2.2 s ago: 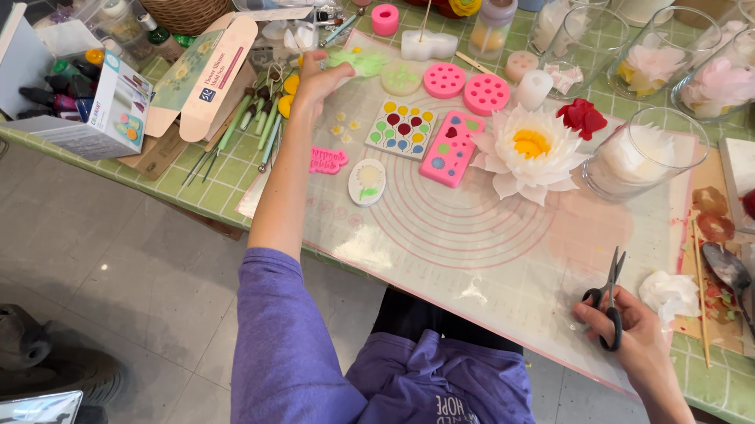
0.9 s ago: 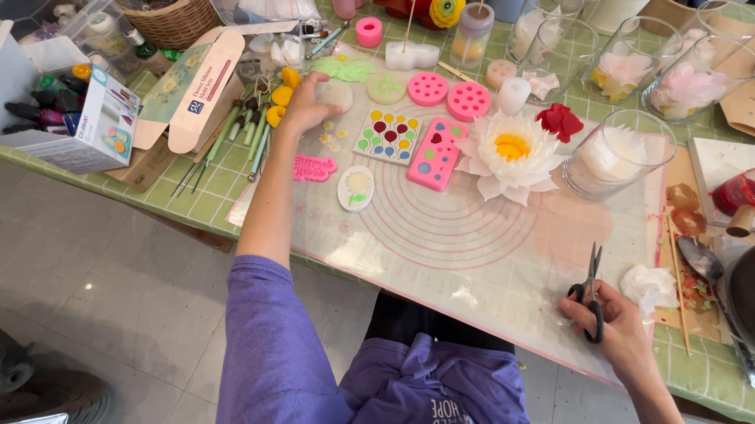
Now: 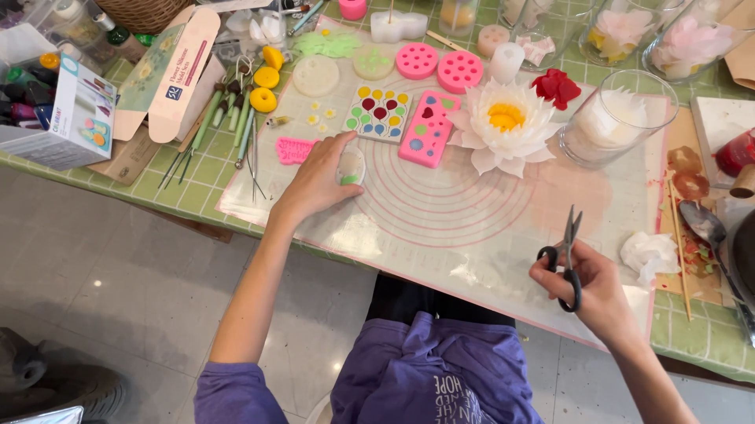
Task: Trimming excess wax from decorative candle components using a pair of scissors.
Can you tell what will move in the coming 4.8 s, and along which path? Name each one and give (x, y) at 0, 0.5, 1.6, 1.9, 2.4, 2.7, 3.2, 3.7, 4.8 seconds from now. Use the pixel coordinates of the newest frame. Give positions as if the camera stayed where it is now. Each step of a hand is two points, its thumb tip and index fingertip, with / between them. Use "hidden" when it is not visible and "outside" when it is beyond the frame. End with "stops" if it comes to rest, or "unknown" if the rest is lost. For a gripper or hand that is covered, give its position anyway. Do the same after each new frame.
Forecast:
black-handled scissors: (565, 260) (536, 247) (581, 243) (583, 247) (580, 252) (582, 252) (581, 252) (576, 257) (609, 249)
white oval silicone flower mold: (350, 168) (344, 160) (495, 253) (502, 258) (504, 266) (497, 267) (496, 281) (499, 293) (540, 242)
wax daisy with green leaves: (350, 168) (341, 160) (497, 256) (503, 260) (505, 267) (498, 268) (497, 282) (500, 294) (534, 242)
left hand: (359, 194)/(353, 131) (357, 179)/(329, 118) (498, 241)/(493, 211) (499, 236)/(492, 199) (491, 238)/(496, 210) (496, 241)/(496, 208) (505, 247)/(509, 218) (507, 251)/(507, 225) (555, 252)/(546, 220)
right hand: (536, 272)/(543, 263) (507, 263)/(509, 255) (536, 251)/(546, 243) (546, 256)/(550, 246) (552, 259)/(543, 251) (540, 265)/(548, 256) (537, 267)/(548, 262) (542, 277)/(543, 260) (565, 250)/(571, 245)

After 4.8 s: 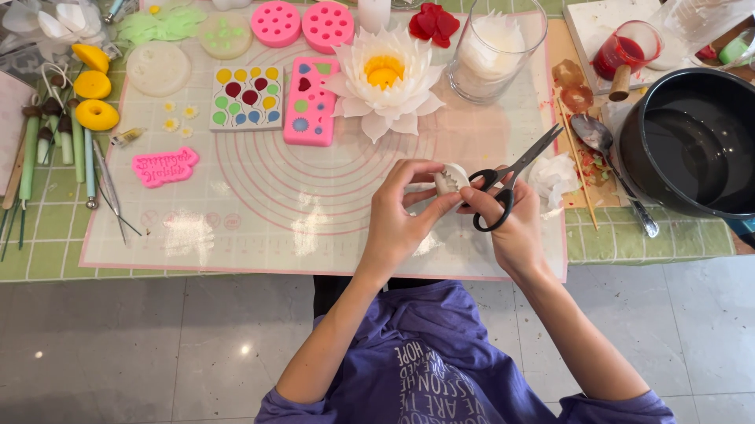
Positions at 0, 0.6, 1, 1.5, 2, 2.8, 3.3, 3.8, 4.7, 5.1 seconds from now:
black-handled scissors: (507, 179) (495, 183) (518, 168) (501, 181) (533, 185) (511, 188) (497, 187) (509, 174) (266, 155) (319, 146)
white oval silicone flower mold: (452, 181) (444, 175) (444, 184) (444, 179) (472, 178) (475, 167) (463, 164) (456, 168) (249, 183) (252, 178)
wax daisy with green leaves: (446, 183) (437, 177) (444, 185) (445, 180) (472, 176) (457, 165) (432, 163) (396, 161) (178, 154) (244, 132)
left hand: (459, 198)/(443, 167) (443, 195)/(431, 162) (419, 187)/(421, 180) (414, 179)/(417, 175) (432, 176)/(454, 174) (446, 188)/(436, 149) (433, 182)/(426, 147) (386, 175)/(390, 146) (163, 175)/(156, 136) (231, 150)/(227, 116)
right hand: (469, 190)/(474, 184) (457, 190)/(476, 181) (477, 175)/(480, 169) (456, 200)/(463, 185) (488, 202)/(486, 185) (471, 193)/(489, 188) (463, 192)/(484, 181) (470, 187)/(484, 175) (250, 170)/(281, 160) (297, 170)/(305, 159)

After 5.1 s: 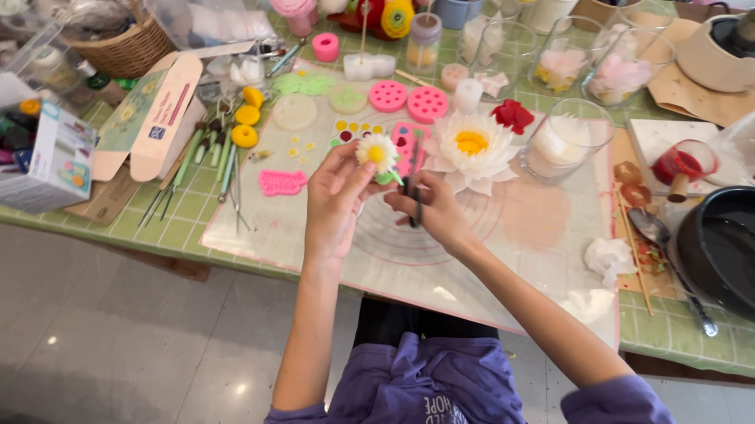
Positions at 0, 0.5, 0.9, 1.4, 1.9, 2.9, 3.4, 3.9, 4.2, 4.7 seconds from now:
black-handled scissors: (414, 183) (660, 233) (729, 267) (725, 271) (719, 271) (657, 272) (635, 277) (636, 282) (632, 279) (628, 277)
wax daisy with green leaves: (377, 155) (596, 216) (668, 230) (666, 237) (675, 228) (616, 207) (606, 209) (597, 215) (595, 218) (593, 220)
left hand: (366, 166)/(367, 144) (583, 204)/(598, 193) (638, 243)/(639, 238) (637, 208)/(633, 217) (633, 214)/(638, 217) (612, 201)/(618, 198) (611, 196)/(615, 202) (606, 201)/(609, 208) (604, 204)/(606, 211) (604, 206)/(604, 214)
right hand: (393, 197)/(399, 191) (607, 229)/(622, 231) (680, 246)/(684, 249) (680, 253)/(682, 257) (684, 246)/(680, 252) (622, 280)/(632, 278) (613, 286)/(640, 294) (613, 294)/(647, 303) (611, 287)/(642, 301) (609, 283)/(645, 301)

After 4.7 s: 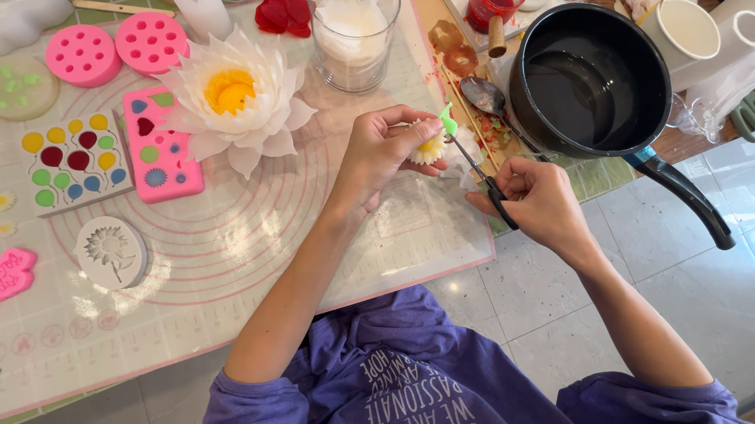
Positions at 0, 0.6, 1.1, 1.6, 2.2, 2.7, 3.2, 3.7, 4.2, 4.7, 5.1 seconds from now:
black-handled scissors: (487, 184) (491, 186) (490, 184) (488, 187) (487, 183) (487, 186) (487, 182) (523, 165) (493, 183) (488, 193) (499, 198)
wax daisy with green leaves: (432, 140) (429, 141) (431, 144) (426, 137) (429, 140) (432, 140) (432, 141) (436, 143) (448, 163) (453, 168) (454, 172)
left hand: (436, 122)/(441, 125) (434, 121)/(440, 125) (437, 127)/(443, 128) (428, 115)/(437, 119) (433, 120)/(439, 125) (434, 121)/(440, 125) (434, 122)/(439, 127) (434, 123)/(445, 129) (453, 147)/(462, 153) (455, 150)/(465, 154) (460, 153)/(470, 156)
right hand: (471, 199)/(508, 203) (474, 206)/(509, 205) (475, 202)/(515, 204) (472, 206)/(512, 207) (470, 200)/(506, 204) (467, 202)/(503, 205) (467, 199)/(505, 206) (489, 175)/(512, 167) (474, 166)/(505, 168) (481, 165)/(502, 172) (487, 165)/(510, 175)

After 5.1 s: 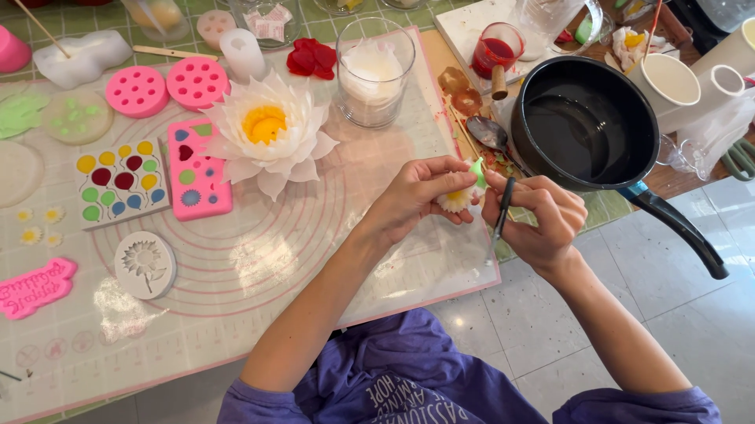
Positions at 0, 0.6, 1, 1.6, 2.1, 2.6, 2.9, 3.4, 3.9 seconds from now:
black-handled scissors: (501, 216) (492, 214) (483, 212) (487, 210) (505, 218) (503, 218) (505, 218) (504, 218) (534, 178)
wax daisy with green leaves: (459, 192) (454, 170) (451, 169) (450, 170) (450, 171) (450, 171) (444, 172) stops
left hand: (465, 175)/(474, 178) (453, 158)/(463, 155) (453, 157)/(458, 153) (457, 160)/(460, 153) (466, 178)/(469, 164) (463, 176)/(468, 163) (463, 181)/(465, 170) (462, 178)/(466, 168) (461, 168)/(464, 167)
right hand: (490, 186)/(511, 194) (471, 227)/(491, 225) (463, 223)/(477, 227) (468, 220)/(486, 224) (487, 236)/(514, 233) (485, 232)/(516, 233) (489, 234)/(526, 236) (487, 233)/(517, 235) (494, 197)/(510, 177)

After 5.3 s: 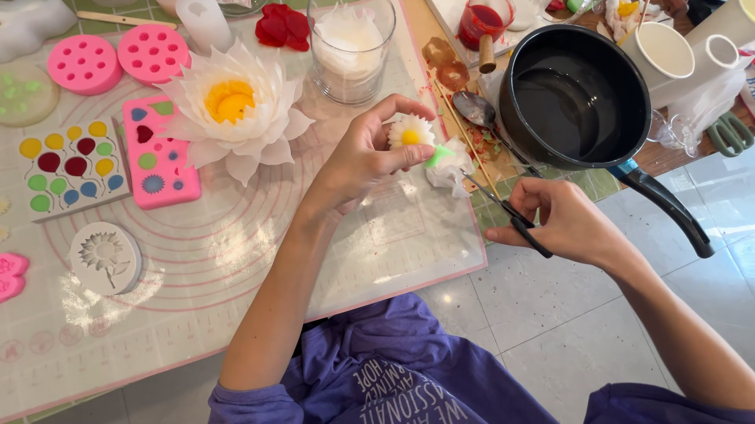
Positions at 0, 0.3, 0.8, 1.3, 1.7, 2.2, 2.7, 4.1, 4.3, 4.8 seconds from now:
black-handled scissors: (511, 213) (500, 206) (500, 206) (497, 204) (496, 205) (492, 206) (515, 160) (529, 175) (523, 187) (505, 192)
wax daisy with green leaves: (414, 139) (420, 144) (423, 146) (422, 146) (421, 146) (418, 144) (430, 151) (446, 169) stops
left hand: (432, 154)/(431, 121) (436, 157)/(445, 118) (442, 162)/(450, 127) (440, 161)/(448, 126) (439, 162)/(446, 128) (436, 157)/(443, 123) (444, 161)/(446, 131) (446, 172)/(461, 151) (447, 170)/(460, 150) (444, 167)/(455, 147)
right hand: (491, 237)/(525, 227) (486, 233)/(529, 220) (484, 228)/(530, 219) (481, 223)/(531, 220) (482, 221)/(533, 221) (477, 227)/(525, 220) (467, 173)/(487, 167) (473, 181)/(506, 168) (475, 179)/(507, 174) (472, 179)/(500, 176)

